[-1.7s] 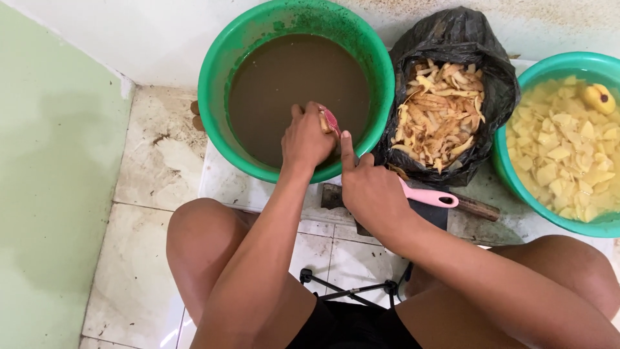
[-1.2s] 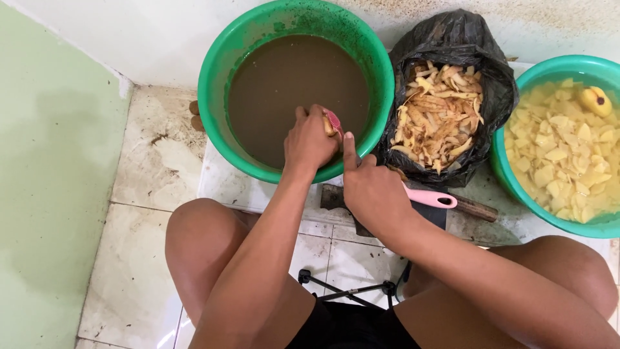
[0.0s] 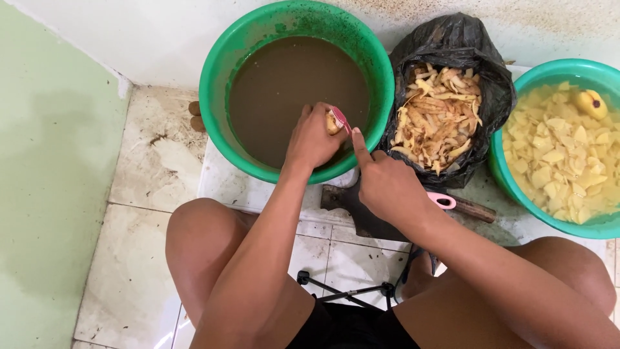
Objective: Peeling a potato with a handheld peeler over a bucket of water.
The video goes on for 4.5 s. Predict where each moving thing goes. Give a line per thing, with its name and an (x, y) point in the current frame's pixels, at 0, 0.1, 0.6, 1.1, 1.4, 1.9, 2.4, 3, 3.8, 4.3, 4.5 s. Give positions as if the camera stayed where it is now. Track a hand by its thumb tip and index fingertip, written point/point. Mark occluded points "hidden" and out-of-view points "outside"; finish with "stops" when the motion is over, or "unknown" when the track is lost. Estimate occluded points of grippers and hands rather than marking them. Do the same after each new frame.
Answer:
small yellow-brown potato: (332, 123) (334, 125) (330, 122) (317, 113) (317, 121) (317, 112) (313, 113) stops
pink toothbrush: (348, 128) (347, 125) (343, 122) (356, 119) (359, 122) (346, 132) (337, 111) (340, 115) (341, 110) (340, 113) (336, 119)
left hand: (349, 133)/(333, 115) (349, 135)/(335, 115) (345, 133)/(331, 111) (330, 124)/(315, 97) (326, 135)/(321, 105) (327, 122)/(320, 89) (327, 126)/(313, 94) (323, 120)/(307, 94) (328, 130)/(312, 98) (325, 125)/(306, 90) (326, 127)/(311, 97)
right hand: (373, 175)/(357, 134) (371, 170)/(356, 131) (367, 167)/(352, 127) (369, 140)/(367, 130) (381, 124)/(389, 134) (366, 137)/(369, 140) (357, 125)/(362, 123) (360, 135)/(363, 133) (361, 126)/(365, 129) (357, 130)/(364, 138) (355, 136)/(361, 142)

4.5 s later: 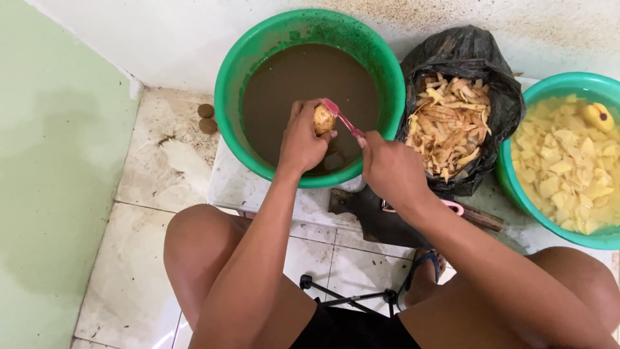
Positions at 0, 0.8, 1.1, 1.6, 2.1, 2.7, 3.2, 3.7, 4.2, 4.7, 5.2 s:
pink toothbrush: (347, 123) (354, 117) (339, 132) (352, 116) (340, 131) (343, 125) (357, 127) (353, 145) (355, 115) (349, 126) (350, 128)
left hand: (337, 131)/(323, 101) (337, 127)/(325, 97) (331, 131)/(324, 100) (336, 132)/(326, 105) (344, 129)/(326, 99) (342, 131)/(326, 100) (345, 128)/(328, 93) (341, 137)/(329, 99) (340, 126)/(317, 102) (341, 128)/(324, 100) (341, 143)/(334, 109)
right hand: (366, 141)/(371, 147) (370, 136)/(377, 146) (358, 154)/(363, 154) (368, 138)/(375, 143) (358, 149)/(359, 152) (360, 147)/(366, 153) (370, 140)/(376, 139) (370, 145)/(371, 145) (376, 131)/(379, 131) (370, 162)/(360, 133) (371, 170)/(361, 133)

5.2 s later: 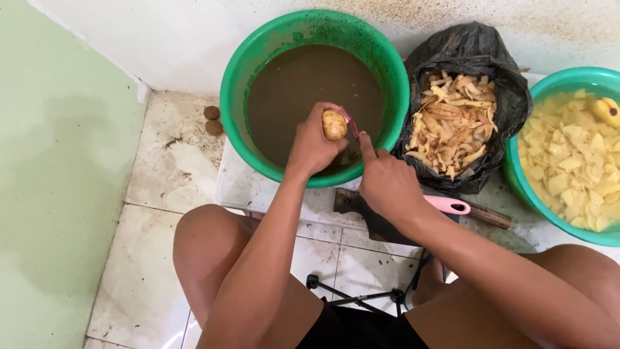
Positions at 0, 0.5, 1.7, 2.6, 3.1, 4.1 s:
small yellow-brown potato: (333, 125) (327, 122) (321, 113) (327, 120) (336, 131) (339, 138)
pink toothbrush: (354, 129) (350, 132) (352, 123) (361, 118) (356, 135) (355, 136)
left hand: (344, 143)/(338, 110) (338, 140)/(328, 110) (335, 100)/(326, 105) (340, 134)/(327, 110) (346, 147)/(333, 123) (343, 150)/(339, 126)
right hand: (375, 171)/(365, 134) (373, 177)/(362, 140) (375, 171)/(362, 131) (386, 136)/(375, 129) (382, 174)/(368, 142) (376, 178)/(366, 144)

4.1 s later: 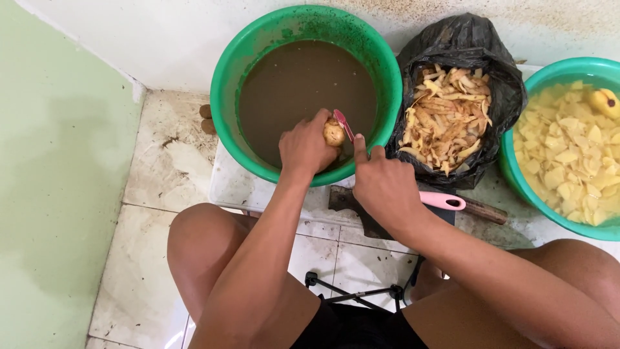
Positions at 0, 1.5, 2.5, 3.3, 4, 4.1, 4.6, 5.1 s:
small yellow-brown potato: (333, 133) (318, 125) (317, 124) (325, 121) (318, 116) (324, 119) stops
pink toothbrush: (349, 131) (341, 134) (338, 134) (346, 114) (358, 115) (345, 129) (339, 129) (338, 130)
left hand: (337, 145)/(333, 121) (318, 136)/(315, 113) (316, 138)/(314, 112) (328, 139)/(323, 109) (332, 133)/(317, 103) (343, 134)/(324, 102) (340, 131)/(318, 108) (339, 132)/(319, 110)
right hand: (371, 172)/(360, 138) (367, 172)/(353, 140) (365, 171)/(351, 142) (369, 139)/(359, 122) (378, 139)/(369, 125) (367, 160)/(357, 137) (363, 169)/(352, 137) (361, 175)/(351, 138)

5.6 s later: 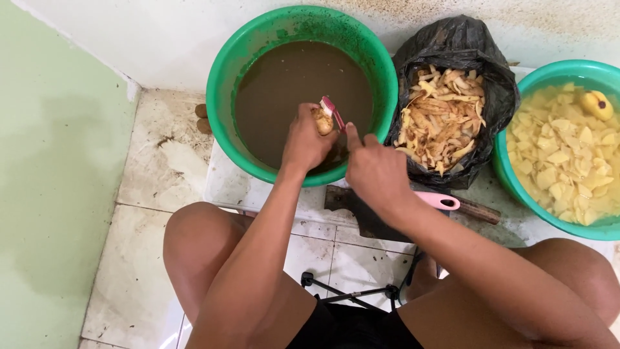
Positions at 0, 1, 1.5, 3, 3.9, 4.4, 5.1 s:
pink toothbrush: (338, 118) (346, 136) (341, 126) (336, 134) (332, 142) (345, 113) (353, 129)
left hand: (337, 133)/(318, 109) (327, 132)/(313, 97) (333, 141)/(318, 105) (333, 134)/(320, 107) (339, 136)/(321, 102) (342, 137)/(326, 104) (338, 135)/(332, 94)
right hand: (361, 151)/(351, 129) (363, 145)/(364, 151) (365, 161)/(352, 135) (356, 173)/(345, 143) (354, 178)/(340, 152) (364, 147)/(352, 128) (371, 142)/(361, 140)

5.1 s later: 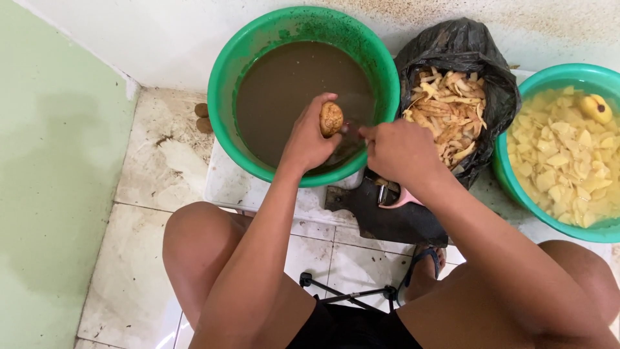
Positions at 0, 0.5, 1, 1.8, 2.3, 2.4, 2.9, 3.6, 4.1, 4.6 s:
small yellow-brown potato: (330, 118) (327, 121) (329, 127) (313, 112) (326, 115) (326, 113) (334, 122) (318, 113) (328, 114) (320, 116)
pink toothbrush: (355, 130) (346, 126) (341, 129) (345, 139) (346, 144) (355, 126) (346, 118) (344, 134) (354, 133) (355, 121)
left hand: (340, 136)/(335, 95) (340, 137)/(327, 106) (341, 143)/(328, 115) (323, 128)/(315, 89) (335, 130)/(333, 94) (333, 119)/(333, 95) (335, 117)/(337, 102) (332, 126)/(317, 100) (332, 131)/(333, 97) (329, 132)/(323, 100)
right hand: (373, 143)/(363, 141) (366, 162)/(353, 135) (361, 168)/(349, 139) (356, 154)/(355, 155) (358, 154)/(363, 158) (374, 140)/(364, 137) (368, 148)/(360, 126) (361, 164)/(352, 144) (368, 145)/(366, 148) (372, 137)/(363, 132)

